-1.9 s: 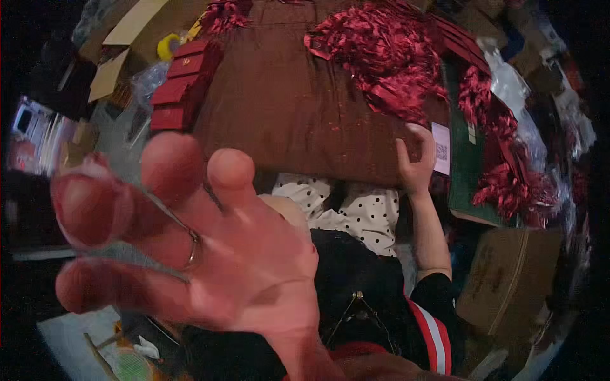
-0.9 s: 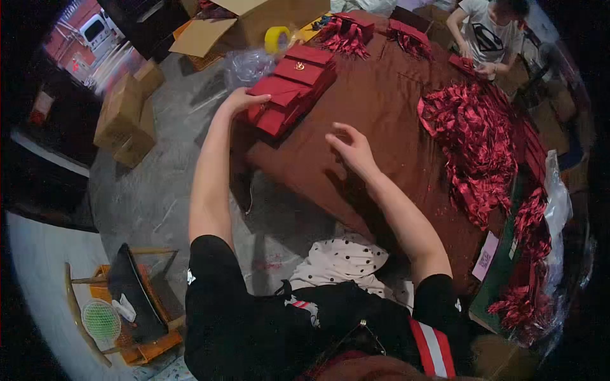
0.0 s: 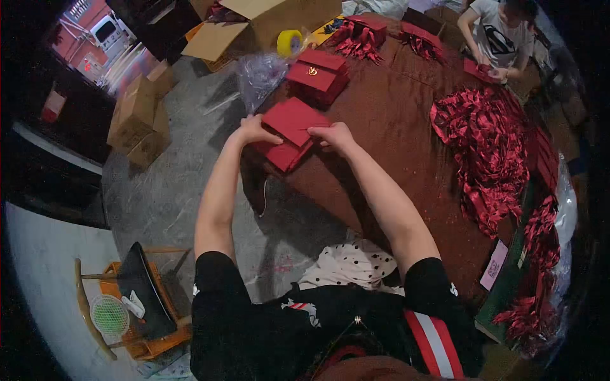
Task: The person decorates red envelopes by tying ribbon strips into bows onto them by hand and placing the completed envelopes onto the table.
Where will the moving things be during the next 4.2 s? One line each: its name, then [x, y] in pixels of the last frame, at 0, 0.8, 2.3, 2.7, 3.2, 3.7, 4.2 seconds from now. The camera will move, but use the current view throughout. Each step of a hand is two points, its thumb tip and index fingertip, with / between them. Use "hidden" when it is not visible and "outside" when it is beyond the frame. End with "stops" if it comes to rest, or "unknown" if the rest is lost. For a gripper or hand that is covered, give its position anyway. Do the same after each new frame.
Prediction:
stack of red envelopes: [291, 133] [384, 195] [420, 182] [415, 190] [414, 172] stops
red envelope with gold logo: hidden hidden hidden hidden hidden [417, 169] [430, 242]
left hand: [280, 144]/[265, 117] [378, 194]/[343, 161] [416, 192]/[412, 177] [424, 243]/[417, 221] [405, 205]/[421, 188] [406, 196]/[422, 185] [417, 268]/[435, 260]
right hand: [310, 131]/[316, 134] [389, 200]/[424, 173] [434, 198]/[465, 189] [431, 193]/[428, 183] [421, 165]/[426, 152] [482, 222]/[489, 215] [477, 220]/[484, 213]

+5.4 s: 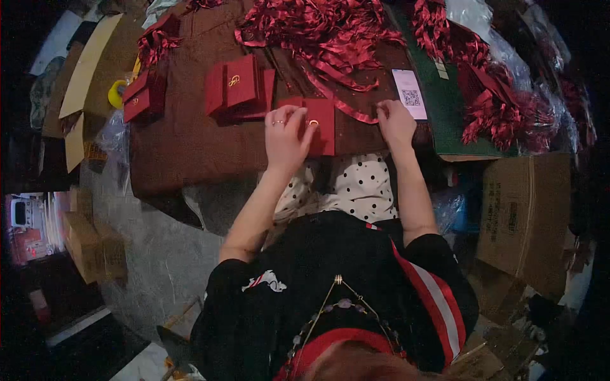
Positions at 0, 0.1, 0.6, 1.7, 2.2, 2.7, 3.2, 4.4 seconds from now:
red envelope with gold logo: [308, 127] [307, 127] [304, 127] [321, 125] [318, 127] [322, 128] [326, 131] [336, 128]
red satin ribbon strip: [345, 107] [348, 107] [362, 130] [332, 127] [311, 113] [311, 112] [309, 116] [305, 115]
left hand: [313, 125]/[304, 110] [323, 132]/[312, 114] [322, 158]/[328, 132] [313, 116]/[304, 100] [311, 120]/[300, 103] [310, 123]/[302, 107] [312, 122]/[303, 111] [271, 121]/[270, 117]
right hand: [380, 109]/[381, 106] [384, 106]/[386, 101] [394, 112]/[395, 101] [330, 108]/[331, 106] [317, 109]/[320, 106] [318, 110]/[318, 107] [314, 115]/[315, 113] [326, 107]/[328, 99]

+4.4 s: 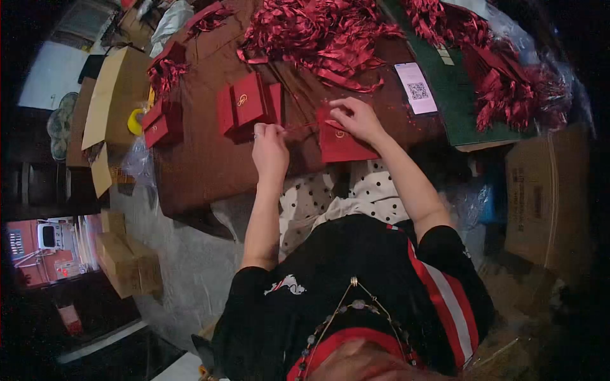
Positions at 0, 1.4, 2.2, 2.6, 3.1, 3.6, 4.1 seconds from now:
red envelope with gold logo: [345, 133] [334, 129] [332, 126] [333, 126] [335, 127] [337, 124] [339, 123]
left hand: [281, 134]/[279, 131] [319, 147]/[305, 143] [317, 152]/[306, 142] [319, 152]/[305, 141] [318, 151]/[307, 143] [318, 154]/[309, 138] [315, 145]/[316, 141]
right hand: [332, 113]/[334, 105] [364, 102]/[366, 99] [322, 145]/[318, 138] [320, 143]/[317, 135] [322, 144]/[320, 140] [322, 146]/[320, 142] [326, 151]/[329, 136]

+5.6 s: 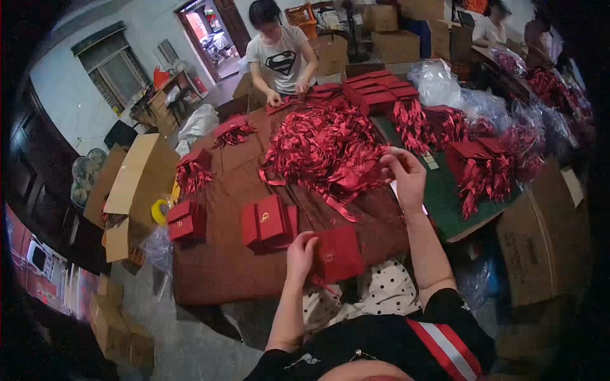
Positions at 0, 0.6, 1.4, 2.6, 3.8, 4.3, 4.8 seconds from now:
red envelope with gold logo: [334, 254] [341, 264] [342, 262] [338, 265] [341, 258] stops
red satin ribbon strip: [324, 284] hidden hidden hidden [301, 253] stops
red satin ribbon strip: [374, 171] [370, 228] [375, 219] [362, 232] [361, 225] [365, 223] [328, 241]
left hand: [314, 237]/[309, 232] [329, 258]/[312, 247] [330, 257]/[315, 248] [324, 258]/[315, 249] [311, 257]/[311, 255] [315, 248]/[320, 237] [298, 250]/[299, 248]
right hand: [390, 157]/[389, 148] [335, 244]/[333, 236] [334, 244]/[337, 242] [327, 257]/[328, 253] [330, 254]/[329, 237] [331, 249]/[324, 230] [332, 248]/[331, 223]

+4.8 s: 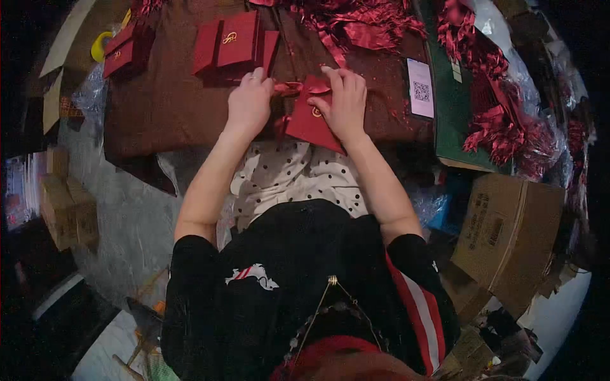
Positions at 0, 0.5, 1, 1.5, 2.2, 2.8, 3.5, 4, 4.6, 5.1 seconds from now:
red envelope with gold logo: [321, 115] [333, 114] [330, 105] [328, 102] [329, 103] [331, 102] [330, 106] [330, 106] [335, 106] [335, 104]
red satin ribbon strip: [310, 90] [329, 87] [343, 79] [325, 75] [327, 84] [323, 82] [316, 85] [319, 86] [320, 84] [307, 97]
left hand: [265, 89]/[267, 87] [310, 128]/[299, 108] [307, 116]/[292, 101] [306, 112]/[291, 105] [299, 116]/[294, 107] [299, 123]/[293, 109] [302, 122]/[295, 111] [300, 120]/[296, 107] [300, 118]/[297, 110] [268, 116]/[267, 112]
right hand: [313, 100]/[326, 68] [354, 92]/[369, 74] [392, 89]/[393, 86] [324, 103]/[319, 93] [306, 114]/[305, 110] [309, 115]/[306, 104] [312, 116]/[314, 107] [308, 117]/[314, 113] [312, 117]/[323, 110] [333, 141]/[339, 98]

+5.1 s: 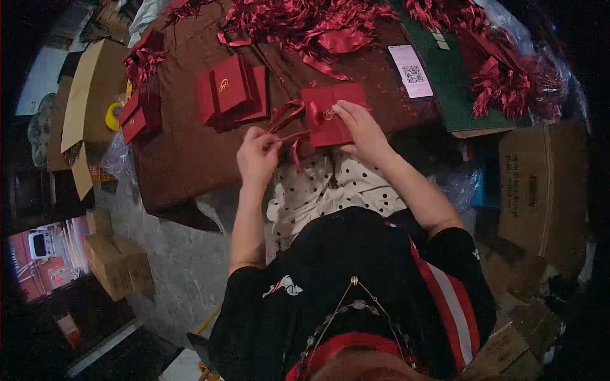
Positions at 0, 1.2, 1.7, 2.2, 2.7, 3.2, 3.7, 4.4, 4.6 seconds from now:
red envelope with gold logo: [335, 114] [455, 95] stops
red envelope with gold logo: hidden [213, 91] [214, 92] [203, 101] [292, 115] [298, 117] [301, 118] [309, 124] [312, 126]
red satin ribbon strip: [307, 116] hidden [425, 79] stops
red satin ribbon strip: hidden [321, 69] [313, 65] [315, 82] [337, 79] [328, 78] stops
left hand: [277, 144]/[275, 140] [232, 135]/[223, 127] [242, 103]/[216, 79] [216, 117]/[215, 102] [259, 130]/[259, 125] [283, 120]/[257, 108] [288, 121]/[268, 109] [295, 125]/[280, 108] [299, 126]/[284, 109]
right hand: [344, 149]/[333, 108] [419, 97]/[413, 86] [346, 85]/[334, 81] [331, 130]/[323, 123] [365, 108]/[364, 102] [318, 117]/[320, 113] [305, 111]/[309, 107] [295, 113]/[296, 107] [298, 114]/[298, 108]

